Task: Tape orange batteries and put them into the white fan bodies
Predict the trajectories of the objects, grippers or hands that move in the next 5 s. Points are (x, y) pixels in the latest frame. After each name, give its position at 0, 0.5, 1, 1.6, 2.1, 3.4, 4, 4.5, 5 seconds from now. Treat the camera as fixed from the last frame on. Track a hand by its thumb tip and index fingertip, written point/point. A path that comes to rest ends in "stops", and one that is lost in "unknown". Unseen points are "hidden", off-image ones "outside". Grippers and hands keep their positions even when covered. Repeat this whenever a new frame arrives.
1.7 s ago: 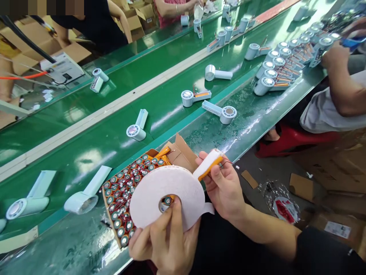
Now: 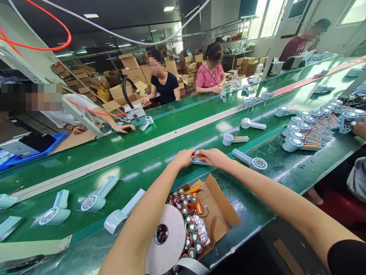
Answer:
white tape roll: (164, 237) (164, 237) (163, 238) (160, 243) (170, 243) (189, 239) (173, 225) (165, 242) (165, 242)
orange battery: (200, 157) (213, 152) (231, 147) stops
orange battery: hidden hidden (196, 190) (196, 190) (198, 192) (228, 206) (303, 178) (290, 178) (278, 178)
white fan body: (197, 159) (197, 158) (224, 148) stops
white fan body: (253, 162) (253, 162) (253, 162) (253, 162) (253, 162) (253, 162) (253, 162) (251, 158) (202, 162)
left hand: (196, 159)/(193, 157) (199, 154)/(196, 153) outside/(164, 240) (172, 267)/(165, 247) (180, 270)/(176, 247) (209, 258)/(200, 237) (211, 244)/(202, 218) (277, 171)/(267, 171) (196, 167)/(199, 165)
right hand: (201, 160)/(199, 157) (200, 164)/(199, 161) (210, 210)/(212, 213) (197, 269)/(202, 252) (204, 205)/(199, 193) (225, 219)/(225, 194) (298, 180)/(301, 173) unknown

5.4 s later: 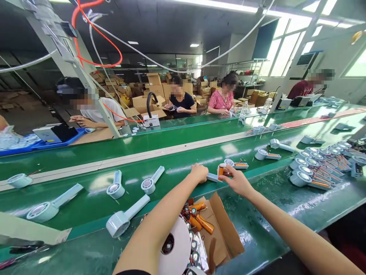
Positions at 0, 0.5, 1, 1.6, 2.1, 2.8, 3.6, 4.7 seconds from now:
white tape roll: (173, 244) (173, 244) (173, 244) (170, 239) (160, 240) (190, 231) (209, 242) (173, 225)
orange battery: (222, 173) (216, 173) (234, 172) (270, 169) stops
orange battery: (205, 225) (205, 225) (205, 225) (205, 225) (209, 218) (233, 208) (249, 206) (228, 172)
white fan body: (207, 176) (210, 174) (216, 172) (260, 168) stops
white fan body: (152, 182) (152, 182) (152, 182) (152, 182) (152, 182) (152, 182) (152, 182) (205, 175)
left hand: (208, 179)/(206, 174) (210, 171)/(207, 168) (201, 192)/(201, 182) (174, 268)/(173, 246) (173, 259)/(171, 236) (184, 254)/(195, 237) (219, 271)/(210, 237) (203, 177)/(202, 176)
right hand: (220, 176)/(219, 167) (216, 176)/(211, 171) (218, 179)/(216, 177) (214, 223)/(212, 217) (212, 238)/(212, 234) (239, 221)/(245, 214) (254, 205)/(258, 198) (224, 178)/(225, 168)

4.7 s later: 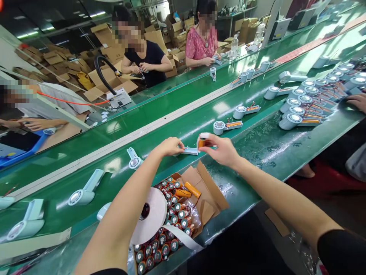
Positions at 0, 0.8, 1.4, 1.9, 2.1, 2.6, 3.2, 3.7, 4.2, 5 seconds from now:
white tape roll: (148, 214) (148, 214) (144, 226) (146, 217) (149, 222) (178, 223) (184, 220) (196, 227) (153, 232) (153, 232)
orange battery: (192, 189) (192, 189) (192, 189) (191, 187) (197, 188) (221, 189) (211, 209) (222, 197) (271, 169) (234, 156)
white fan body: (183, 150) (187, 146) (194, 150) stops
white fan body: (134, 160) (134, 160) (134, 160) (134, 160) (134, 160) (134, 160) (134, 160) (134, 160) (134, 160) (196, 149)
left hand: (183, 151)/(183, 150) (186, 144)/(185, 140) (148, 246)/(141, 234) (156, 242)/(151, 220) (156, 246)/(152, 232) (178, 249)/(180, 236) (177, 246)/(190, 232) (215, 248)/(201, 232) unknown
right hand: (200, 150)/(200, 139) (194, 149)/(192, 146) outside (195, 192)/(186, 184) (200, 190)/(190, 180) (222, 194)/(226, 188) (215, 221)/(210, 190) (220, 199)/(224, 181) (269, 171)/(273, 158) (235, 161)/(237, 141)

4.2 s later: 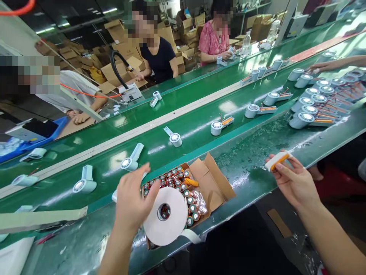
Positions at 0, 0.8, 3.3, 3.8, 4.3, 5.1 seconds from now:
orange battery: (278, 161) (242, 146) hidden (221, 138) (218, 132) (215, 126)
white fan body: (173, 137) (203, 141) hidden (218, 134) (222, 131) (210, 121)
right hand: (276, 163)/(281, 151) (243, 151)/(246, 133) unknown

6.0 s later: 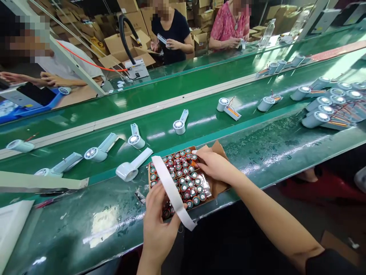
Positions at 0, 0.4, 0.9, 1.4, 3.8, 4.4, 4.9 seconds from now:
white tape roll: (169, 187) (175, 184) (189, 184) (191, 181) (182, 209) hidden hidden
orange battery: (197, 159) (234, 149) (257, 161) (232, 163) (219, 133) (215, 120) (213, 111)
white fan body: (180, 123) (180, 123) (180, 123) (180, 123) (212, 133) (211, 108) (207, 113)
left hand: (180, 203)/(172, 183) (178, 203)/(180, 189) (179, 203)/(196, 188) (198, 201)/(207, 185) (204, 169)/(205, 163) unknown
right hand: (199, 161)/(194, 155) (237, 143)/(231, 132) (248, 163)/(239, 142) (231, 169)/(225, 157) (211, 128)/(220, 127) (215, 111)/(220, 112) (215, 115)/(217, 116)

